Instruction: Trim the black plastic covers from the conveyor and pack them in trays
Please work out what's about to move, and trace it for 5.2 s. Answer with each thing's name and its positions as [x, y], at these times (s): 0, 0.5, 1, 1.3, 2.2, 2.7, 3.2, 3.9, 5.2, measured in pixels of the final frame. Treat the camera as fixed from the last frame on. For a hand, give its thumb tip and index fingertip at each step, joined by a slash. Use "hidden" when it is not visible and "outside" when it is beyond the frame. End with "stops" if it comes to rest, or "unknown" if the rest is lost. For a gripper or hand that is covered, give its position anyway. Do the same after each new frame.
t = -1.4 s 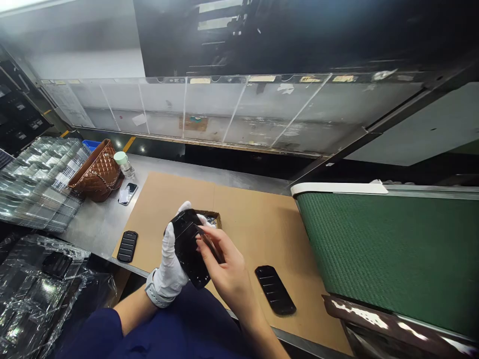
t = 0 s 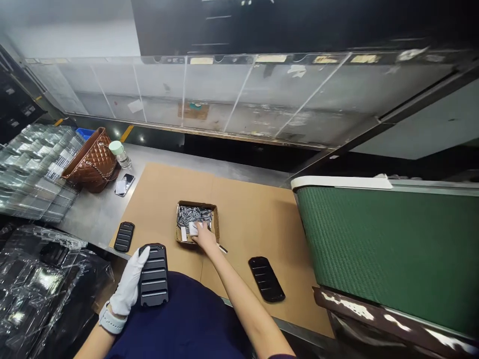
black ribbed plastic cover: [153, 274] [162, 248] [154, 244] [149, 241] [150, 242] [148, 241] [138, 238] [135, 243] [135, 243]
black ribbed plastic cover: [266, 279] [266, 279] [266, 279] [266, 279] [266, 279] [266, 279] [263, 276] [177, 253] [160, 269]
white sponge block: [194, 228] [174, 238] [167, 258] [178, 238] [170, 210] [197, 229] [199, 229] [199, 229] hidden
white trimming knife: [221, 247] hidden hidden hidden hidden hidden [272, 290] [217, 266] [194, 248]
left hand: [151, 249]/[153, 249] [168, 252]/[171, 245] unknown
right hand: [195, 236]/[195, 224] [177, 241]/[179, 233] [163, 278]/[168, 255] [173, 245]/[180, 234] [169, 210]/[176, 204] [200, 221]/[207, 219] [256, 280]/[278, 281] [208, 260]/[199, 248] [184, 245]/[176, 234]

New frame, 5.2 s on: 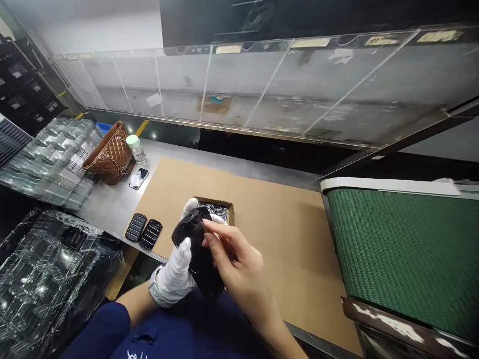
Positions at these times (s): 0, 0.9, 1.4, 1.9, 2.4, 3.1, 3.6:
black ribbed plastic cover: [198, 252] [198, 260] [203, 261] [214, 252] [223, 244] [180, 246] [184, 256]
white trimming knife: [221, 240] hidden hidden hidden [247, 232] [264, 265] [264, 265]
left hand: [192, 234]/[215, 216] [187, 239]/[200, 212] [194, 234]/[203, 210] unknown
right hand: [208, 237]/[200, 225] [208, 245]/[195, 214] [206, 247]/[194, 213] [217, 236]/[203, 216] [225, 218]/[224, 229] [218, 226]/[220, 224] [210, 235]/[208, 222]

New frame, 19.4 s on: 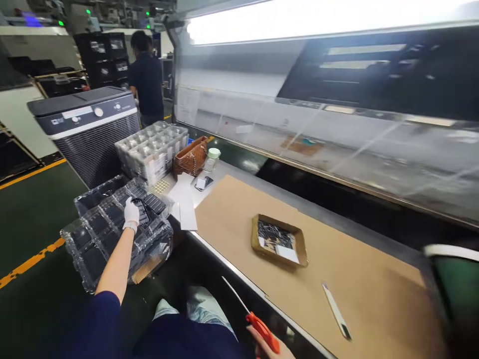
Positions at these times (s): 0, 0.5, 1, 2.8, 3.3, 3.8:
red-handled tool with metal shaft: [258, 327] outside outside hidden hidden hidden
white printed label sheets: [183, 202] [183, 202] [183, 202] [185, 198] [188, 202] [234, 214]
right hand: [248, 324]/[243, 331] outside outside [179, 203]/[179, 204] [194, 195]/[190, 197] [248, 237]/[245, 239]

